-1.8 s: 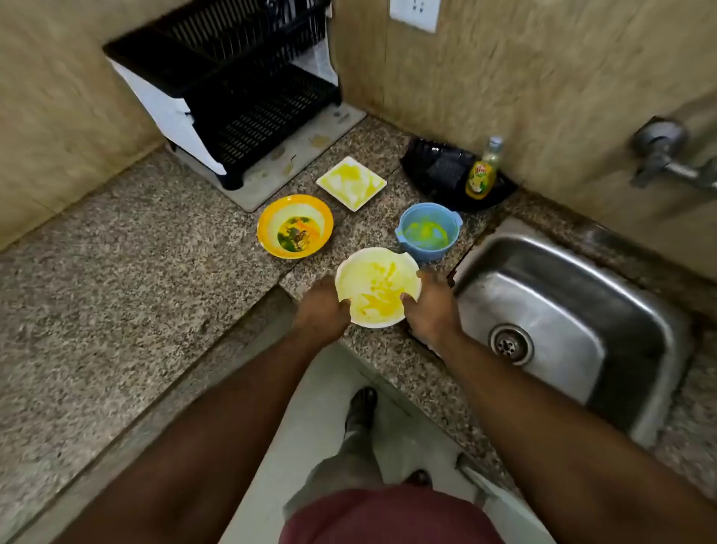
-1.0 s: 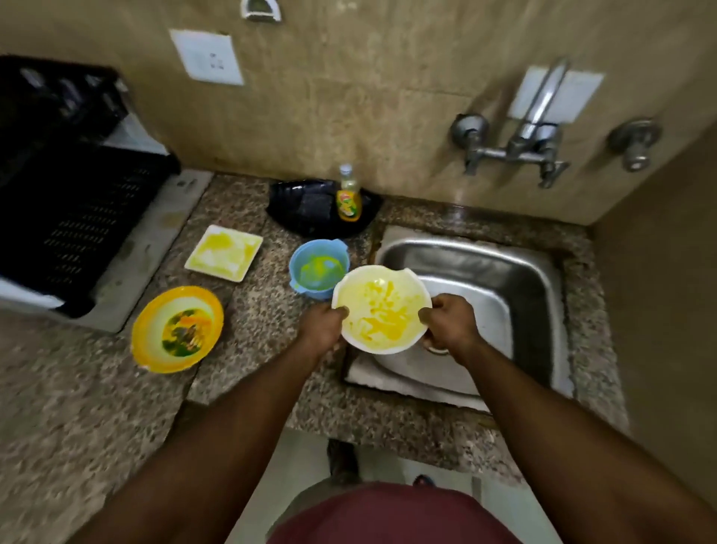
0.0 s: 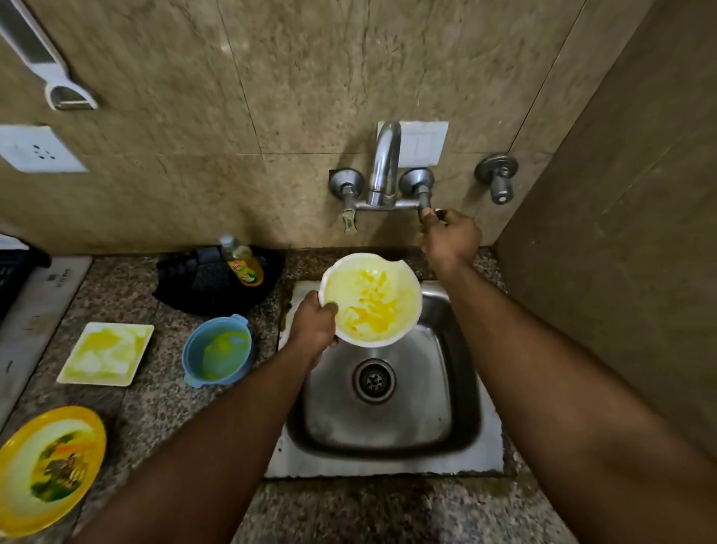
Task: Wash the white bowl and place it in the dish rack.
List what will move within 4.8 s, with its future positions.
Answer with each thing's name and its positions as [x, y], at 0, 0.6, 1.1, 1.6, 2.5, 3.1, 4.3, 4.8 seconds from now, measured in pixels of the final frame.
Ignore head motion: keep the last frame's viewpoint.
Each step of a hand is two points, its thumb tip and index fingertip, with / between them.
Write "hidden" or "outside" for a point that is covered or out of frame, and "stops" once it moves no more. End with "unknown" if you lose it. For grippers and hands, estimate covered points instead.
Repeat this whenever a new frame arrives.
white bowl: [371, 299] [338, 304] [342, 304] [347, 311] [360, 316] [373, 324] [392, 314] [385, 318]
left hand: [333, 304]/[335, 302] [302, 305]/[292, 301] [308, 304]/[299, 298] [322, 313]/[314, 305] [335, 294]/[318, 290] [378, 283]/[346, 281] [373, 276]/[360, 295] [373, 273]/[357, 292]
right hand: [425, 204]/[427, 218] [375, 344]/[363, 302] [375, 350]/[363, 297] [380, 307]/[369, 271] [377, 284]/[379, 287] [402, 301]/[396, 293] [401, 276]/[427, 288] [377, 275]/[409, 272]

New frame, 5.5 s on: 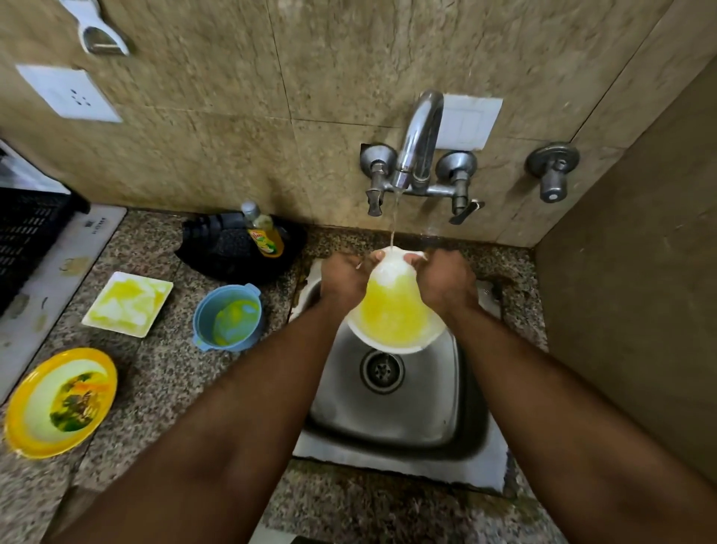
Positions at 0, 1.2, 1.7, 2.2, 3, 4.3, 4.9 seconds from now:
white bowl: [394, 302] [398, 294] [392, 290] [376, 293] [395, 289] [393, 271] [378, 303]
left hand: [378, 254]/[363, 282] [349, 265]/[366, 288] [347, 268]/[358, 272] [336, 270]/[344, 274] [351, 280]/[364, 282] [360, 294]/[355, 272] [339, 275]/[343, 289]
right hand: [411, 253]/[428, 267] [370, 298]/[380, 267] [364, 306]/[376, 277] [355, 309]/[370, 283] [355, 314]/[354, 282] [427, 269]/[431, 257] [419, 307]/[404, 313]

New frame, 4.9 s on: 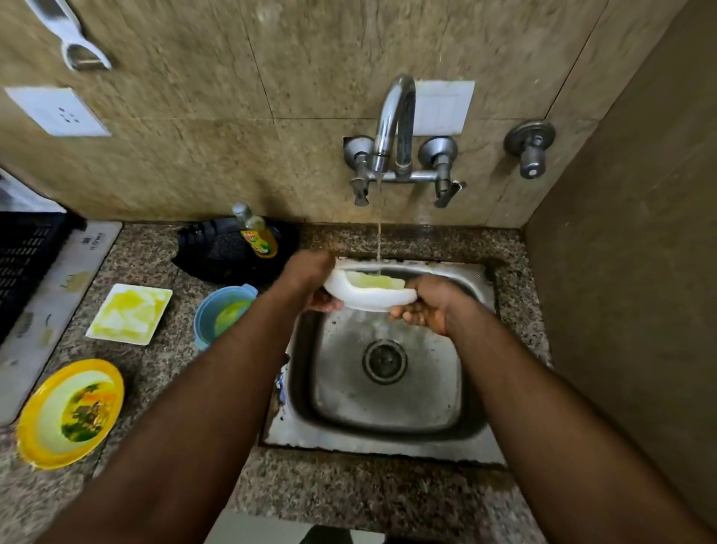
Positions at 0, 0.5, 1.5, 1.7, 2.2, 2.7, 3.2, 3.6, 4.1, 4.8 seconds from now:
white bowl: [371, 290] [391, 258] [395, 271] [390, 269] [398, 267] [372, 269] [361, 279] [370, 286] [373, 298] [394, 298]
left hand: [331, 267]/[336, 281] [366, 282]/[364, 265] [394, 295]/[380, 271] [386, 289]/[377, 258] [404, 301]/[400, 298] [343, 277]/[330, 254] [332, 263]/[333, 259] [335, 266]/[343, 262] [346, 267]/[351, 269] [380, 250]/[381, 266]
right hand: [412, 291]/[397, 298] [419, 272]/[428, 243] [423, 281]/[433, 260] [414, 285]/[428, 261] [436, 281]/[445, 259] [392, 283]/[405, 268] [349, 297]/[380, 281] [336, 293]/[348, 263] [399, 286]/[399, 254] [418, 253]/[415, 250]

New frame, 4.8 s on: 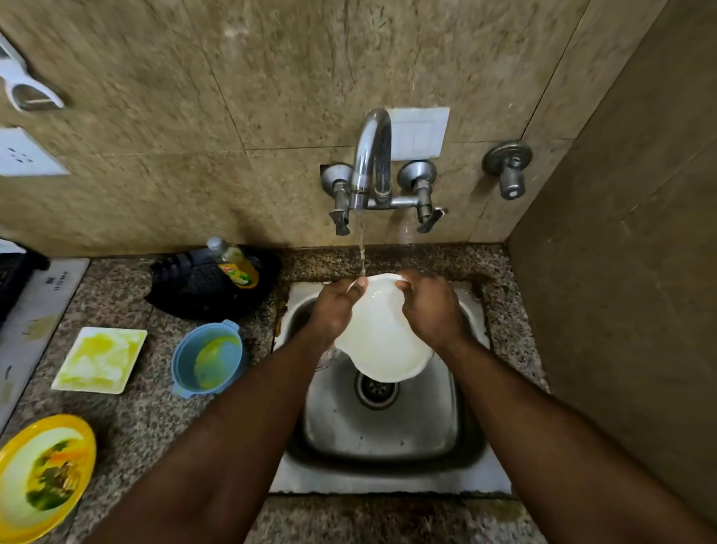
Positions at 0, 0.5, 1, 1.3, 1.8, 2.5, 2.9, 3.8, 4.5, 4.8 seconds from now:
white bowl: [383, 328] [369, 305] [366, 313] [365, 330] [354, 327] [362, 327] [348, 337] [350, 324] [358, 328] [368, 329]
left hand: [366, 278]/[367, 293] [345, 280]/[370, 292] [350, 285]/[361, 291] [346, 291]/[361, 296] [337, 307]/[350, 300] [348, 299]/[356, 292] [332, 259]/[349, 280] [310, 272]/[326, 302] [332, 255]/[331, 298] [344, 275]/[334, 283]
right hand: [404, 280]/[402, 276] [396, 323]/[393, 291] [368, 349]/[373, 298] [362, 291]/[368, 267] [347, 284]/[348, 266] [349, 272]/[354, 273] [345, 280]/[337, 268] [364, 260]/[355, 278] [362, 256]/[369, 285] [385, 262]/[386, 292]

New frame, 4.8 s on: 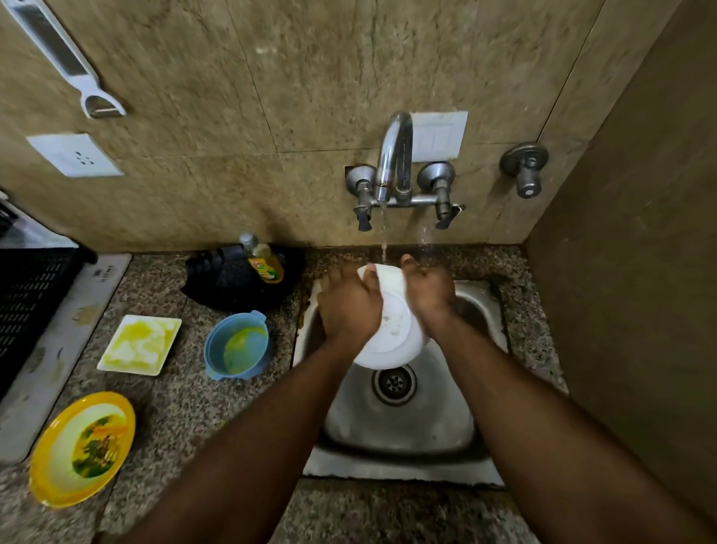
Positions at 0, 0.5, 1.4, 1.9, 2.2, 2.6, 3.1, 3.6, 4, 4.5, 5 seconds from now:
white bowl: [388, 319] [381, 329] [386, 303] [396, 315] [391, 316] [390, 314] [396, 314] [398, 301] [386, 304] [385, 299] [397, 296]
left hand: [366, 266]/[355, 276] [370, 259]/[360, 279] [353, 257]/[347, 276] [391, 270]/[385, 254] [387, 261]/[387, 270] [390, 251]/[389, 265] [376, 265]/[375, 271] [392, 258]/[393, 255] [382, 259]/[384, 256] [378, 250]/[402, 266] [394, 266]/[396, 248]
right hand: [405, 256]/[405, 285] [406, 264]/[406, 291] [386, 261]/[396, 276] [408, 254]/[405, 276] [411, 256]/[412, 280] [402, 251]/[401, 274] [396, 299]/[400, 278] [396, 292]/[394, 269] [386, 299]/[380, 274] [377, 283]/[381, 267] [390, 293]/[386, 271]

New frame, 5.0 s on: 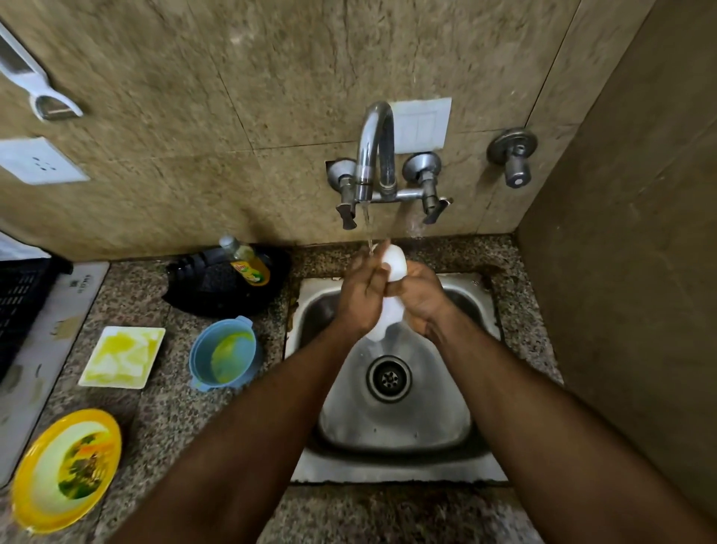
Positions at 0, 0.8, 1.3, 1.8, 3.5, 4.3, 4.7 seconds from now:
white bowl: [387, 296] [371, 304] [382, 320] [380, 311] [381, 297] [379, 284] [390, 271]
left hand: [382, 265]/[384, 245] [367, 251]/[390, 269] [396, 271]/[409, 257] [390, 265]/[395, 252] [352, 259]/[376, 283] [340, 267]/[357, 279] [344, 265]/[373, 270]
right hand: [378, 294]/[373, 270] [369, 288]/[366, 273] [374, 310]/[369, 288] [374, 312]/[365, 291] [373, 253]/[364, 259] [376, 326]/[368, 295] [362, 295]/[360, 257]

